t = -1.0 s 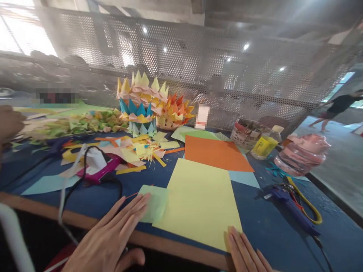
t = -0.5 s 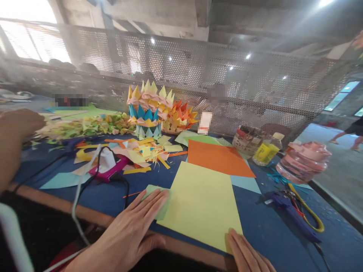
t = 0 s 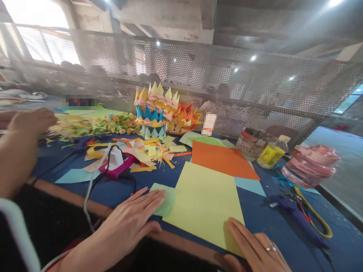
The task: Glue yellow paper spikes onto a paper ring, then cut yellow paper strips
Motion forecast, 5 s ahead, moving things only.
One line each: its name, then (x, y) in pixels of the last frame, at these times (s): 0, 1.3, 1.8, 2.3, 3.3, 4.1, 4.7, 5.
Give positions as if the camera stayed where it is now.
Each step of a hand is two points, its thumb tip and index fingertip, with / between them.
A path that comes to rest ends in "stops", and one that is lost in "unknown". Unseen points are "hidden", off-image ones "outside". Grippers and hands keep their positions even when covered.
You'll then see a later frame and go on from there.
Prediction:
yellow paper sheet: (205, 202) (194, 191) (205, 168) (201, 209) (211, 204) (207, 199) stops
left hand: (160, 223)/(168, 198) (205, 247)/(205, 212) (172, 188)/(190, 168) (185, 241)/(201, 223) (183, 187)/(179, 188) (194, 218)/(209, 208) (208, 260)/(215, 217) (207, 260)/(215, 218)

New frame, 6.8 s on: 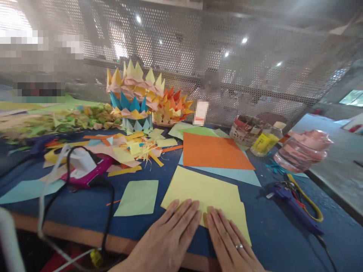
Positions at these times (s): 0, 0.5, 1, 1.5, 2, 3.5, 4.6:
yellow paper sheet: (204, 200) (205, 200) (206, 201) (207, 201) (207, 200) (203, 226) (200, 224)
left hand: (180, 242)/(203, 214) outside/(193, 214) (172, 263)/(173, 206) (176, 194)/(173, 178) (175, 194)/(170, 166) (176, 227)/(169, 228) (198, 271)/(210, 244)

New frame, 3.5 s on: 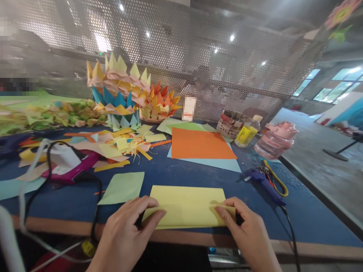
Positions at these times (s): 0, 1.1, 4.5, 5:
left hand: (162, 209)/(156, 211) (183, 244)/(194, 221) unknown

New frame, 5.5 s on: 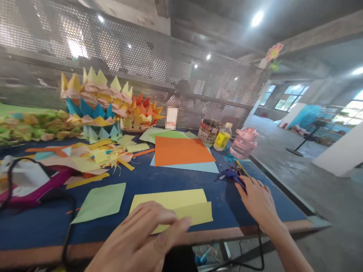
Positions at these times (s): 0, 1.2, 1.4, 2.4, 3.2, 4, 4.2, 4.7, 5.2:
yellow paper sheet: (173, 206) (173, 206) (173, 206) (171, 216) (163, 155) (176, 158) (169, 161) (177, 161) (163, 154)
blue glue gun: (234, 177) (267, 185) (272, 186) stops
red and yellow scissors: (240, 168) (240, 168) (235, 177) (210, 154) (208, 149) (194, 161) (187, 163) (196, 157) (186, 164)
left hand: (160, 246)/(188, 226) (165, 219)/(172, 197) (161, 206)/(166, 186) (160, 227)/(166, 203) (164, 149)/(161, 150) (128, 155)/(123, 157) (110, 140)/(112, 145) (182, 158)/(184, 153) (169, 150)/(168, 149)
right hand: (239, 183)/(239, 178) (262, 185)/(261, 182) (244, 179)/(242, 181) (207, 158)/(206, 147) (199, 145)/(203, 145) (182, 160)/(189, 153) (178, 160)/(185, 153) (183, 160)/(189, 153) (174, 174)/(180, 168)

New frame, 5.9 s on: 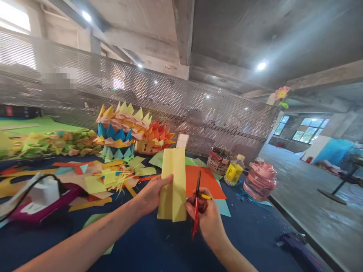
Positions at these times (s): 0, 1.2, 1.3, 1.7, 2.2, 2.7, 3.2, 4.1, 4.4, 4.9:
yellow paper sheet: (172, 185) (174, 172) (174, 173) (170, 181) (170, 183) (161, 189) (157, 194) (164, 200) (157, 203) (159, 197)
red and yellow scissors: (197, 198) (201, 196) (201, 196) (195, 201) (194, 203) (189, 209) (186, 212) (189, 209) (191, 207) (195, 200)
left hand: (176, 176)/(178, 179) (183, 189)/(185, 186) (184, 189)/(186, 186) (180, 180)/(178, 180) (179, 178)/(177, 178) (163, 158)/(162, 156) (155, 154)/(155, 144) (172, 183)/(165, 187) (157, 162)/(152, 169) (150, 146)/(152, 157)
right hand: (182, 203)/(193, 195) (187, 199)/(197, 193) (187, 200)/(196, 194) (181, 206)/(191, 199) (178, 211)/(188, 201) (179, 210)/(184, 209) (177, 212)/(182, 212) (181, 212)/(185, 210) (180, 212)/(184, 207) (182, 208)/(189, 197)

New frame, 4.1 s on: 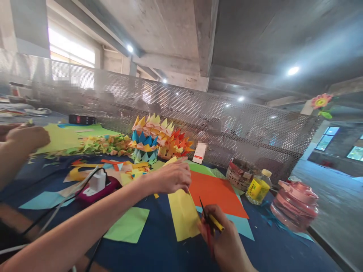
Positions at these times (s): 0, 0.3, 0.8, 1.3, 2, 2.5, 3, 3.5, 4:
yellow paper sheet: (183, 206) (176, 207) (178, 201) (195, 184) (188, 182) (190, 184) (182, 174) stops
red and yellow scissors: (207, 220) (208, 218) (213, 211) (223, 208) (218, 208) (217, 208) (203, 217) (198, 223) (203, 221)
left hand: (191, 190)/(184, 193) (178, 168)/(174, 174) (173, 153)/(174, 163) (202, 193)/(201, 189) (199, 192)/(196, 191) (201, 198)/(199, 195) (190, 180)/(189, 178) stops
right hand: (199, 221)/(203, 220) (198, 220)/(202, 216) (200, 217)/(207, 208) (208, 209)/(217, 204) (204, 211)/(212, 205) (204, 212)/(213, 205) (214, 217)/(195, 219) (211, 219)/(190, 229) (215, 213)/(195, 220)

